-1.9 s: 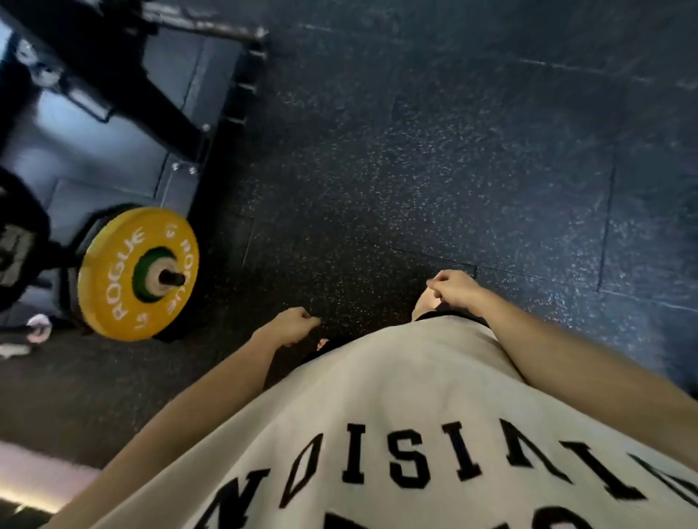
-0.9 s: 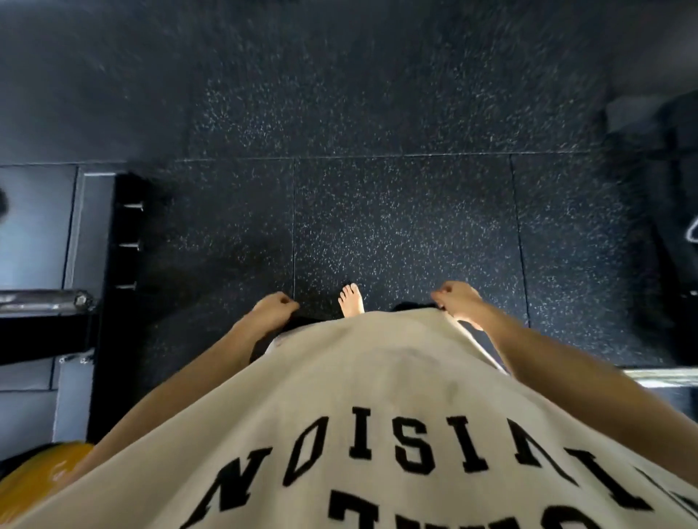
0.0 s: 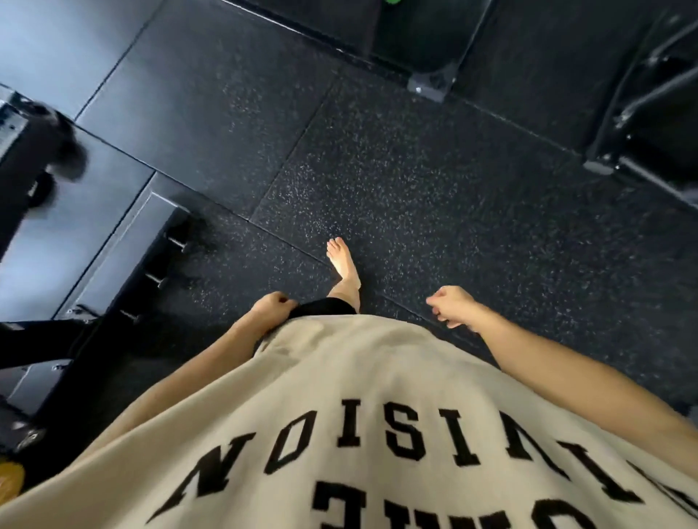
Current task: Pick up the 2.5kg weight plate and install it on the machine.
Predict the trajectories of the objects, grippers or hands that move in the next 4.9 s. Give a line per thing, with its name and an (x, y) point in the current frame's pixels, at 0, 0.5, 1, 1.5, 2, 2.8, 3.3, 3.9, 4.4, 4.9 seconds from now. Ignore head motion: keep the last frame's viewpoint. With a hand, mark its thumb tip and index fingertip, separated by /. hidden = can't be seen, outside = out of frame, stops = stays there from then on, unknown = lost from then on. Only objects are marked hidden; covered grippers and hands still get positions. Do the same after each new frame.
black 2.5kg weight plate: hidden (25, 136) (25, 136) (25, 136) (25, 136) (25, 136) (25, 136) (21, 132) outside outside
left hand: (294, 301)/(290, 304) (223, 133)/(225, 145) (156, 65)/(161, 80) (69, 33)/(80, 49) outside outside (22, 138)/(32, 149) (33, 142)/(40, 153) outside outside
right hand: (427, 299)/(430, 305) (336, 100)/(341, 106) outside outside outside outside outside (6, 120)/(5, 120) outside outside

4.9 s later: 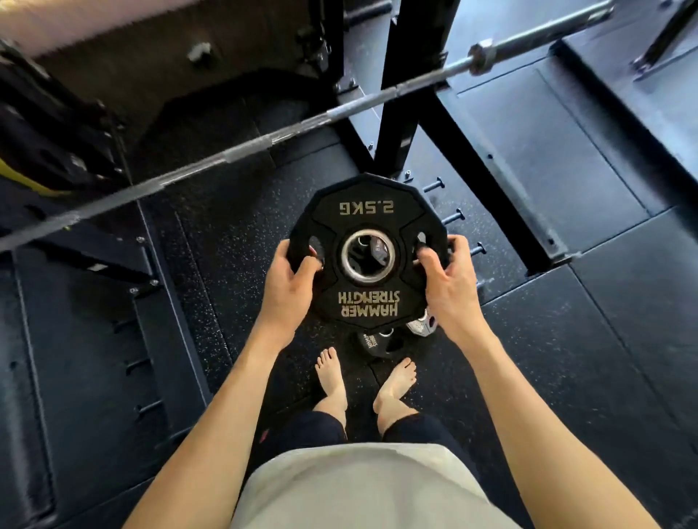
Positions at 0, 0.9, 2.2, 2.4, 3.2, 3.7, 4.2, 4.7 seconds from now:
black 2.5kg weight plate: (368, 255) outside hidden hidden hidden outside outside outside
right hand: (421, 242)/(428, 247) outside unknown

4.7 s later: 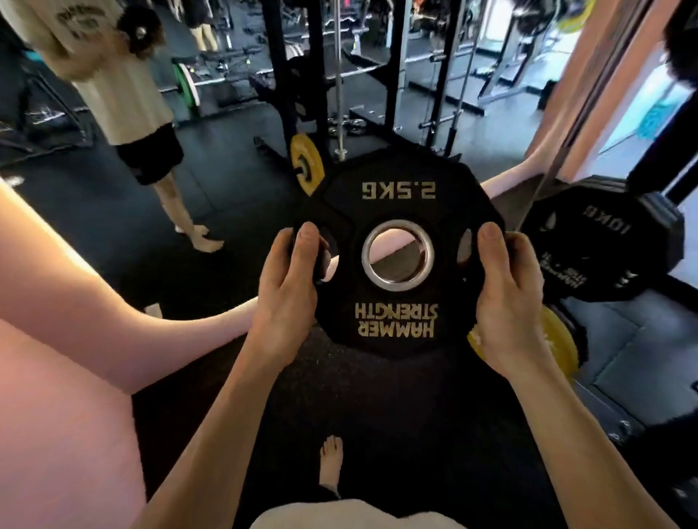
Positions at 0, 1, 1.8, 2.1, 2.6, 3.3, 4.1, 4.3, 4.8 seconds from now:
black 2.5kg weight plate: (397, 255) outside outside outside outside outside outside outside hidden
left hand: (316, 221)/(332, 246) outside outside outside outside outside outside outside (592, 126)/(578, 137)
right hand: (488, 221)/(476, 248) outside unknown

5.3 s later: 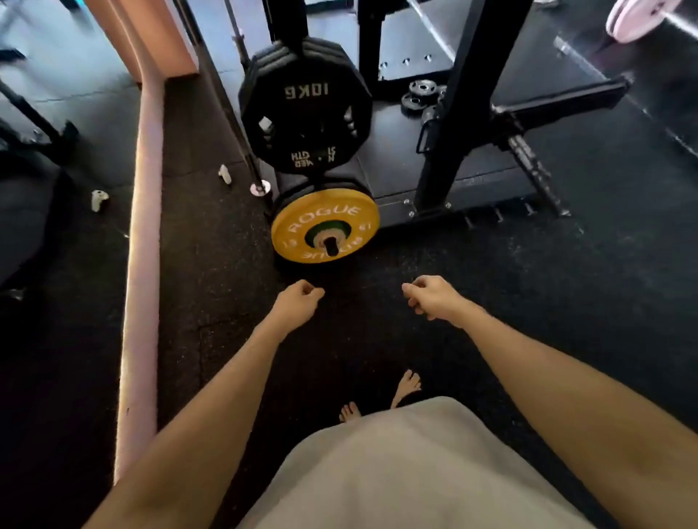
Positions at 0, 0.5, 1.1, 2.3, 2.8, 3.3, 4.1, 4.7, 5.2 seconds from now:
left hand: (325, 294)/(321, 301) (452, 415)/(440, 410) (654, 438)/(634, 432) outside outside (685, 71)/(678, 80) (565, 5)/(561, 12) (501, 28)/(501, 33) (462, 79)/(459, 87)
right hand: (408, 292)/(411, 306) (572, 453)/(567, 470) outside outside outside outside outside (525, 13)/(527, 16) (480, 73)/(482, 81)

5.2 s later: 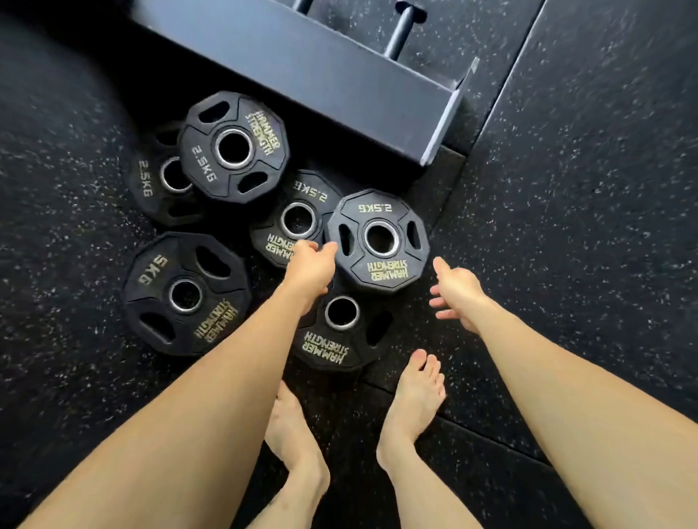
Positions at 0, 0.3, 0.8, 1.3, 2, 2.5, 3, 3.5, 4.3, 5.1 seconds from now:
black 2.5kg weight plate: (380, 240) (380, 240) (367, 264) hidden hidden hidden hidden hidden hidden hidden
left hand: (334, 240)/(322, 250) (351, 242)/(331, 240) (281, 277)/(271, 255) unknown
right hand: (438, 256)/(434, 276) (414, 240)/(410, 256) (444, 261)/(431, 277) unknown

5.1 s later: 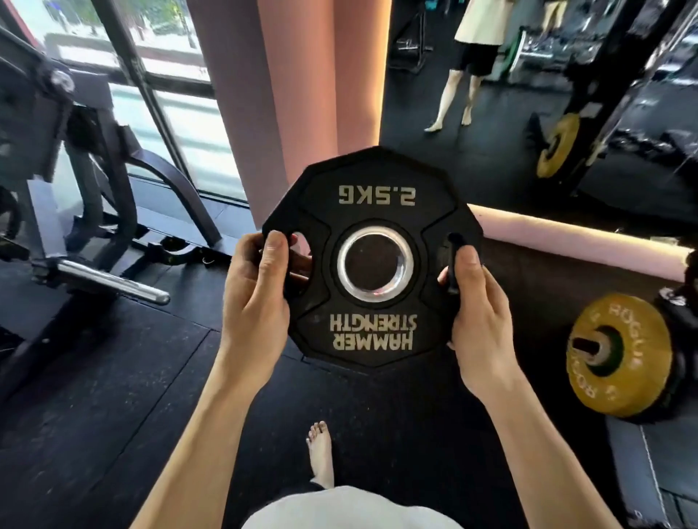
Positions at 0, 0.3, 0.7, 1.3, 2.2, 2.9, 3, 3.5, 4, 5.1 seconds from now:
black 2.5kg weight plate: (375, 263) (361, 141) (402, 83) (489, 36) outside outside outside outside outside outside
left hand: (276, 234)/(297, 244) (299, 109)/(309, 123) (365, 56)/(371, 67) (468, 13)/(474, 23) outside outside outside outside outside outside
right hand: (460, 246)/(436, 290) (420, 132)/(401, 167) (441, 68)/(428, 97) (523, 34)/(515, 40) outside outside outside unknown

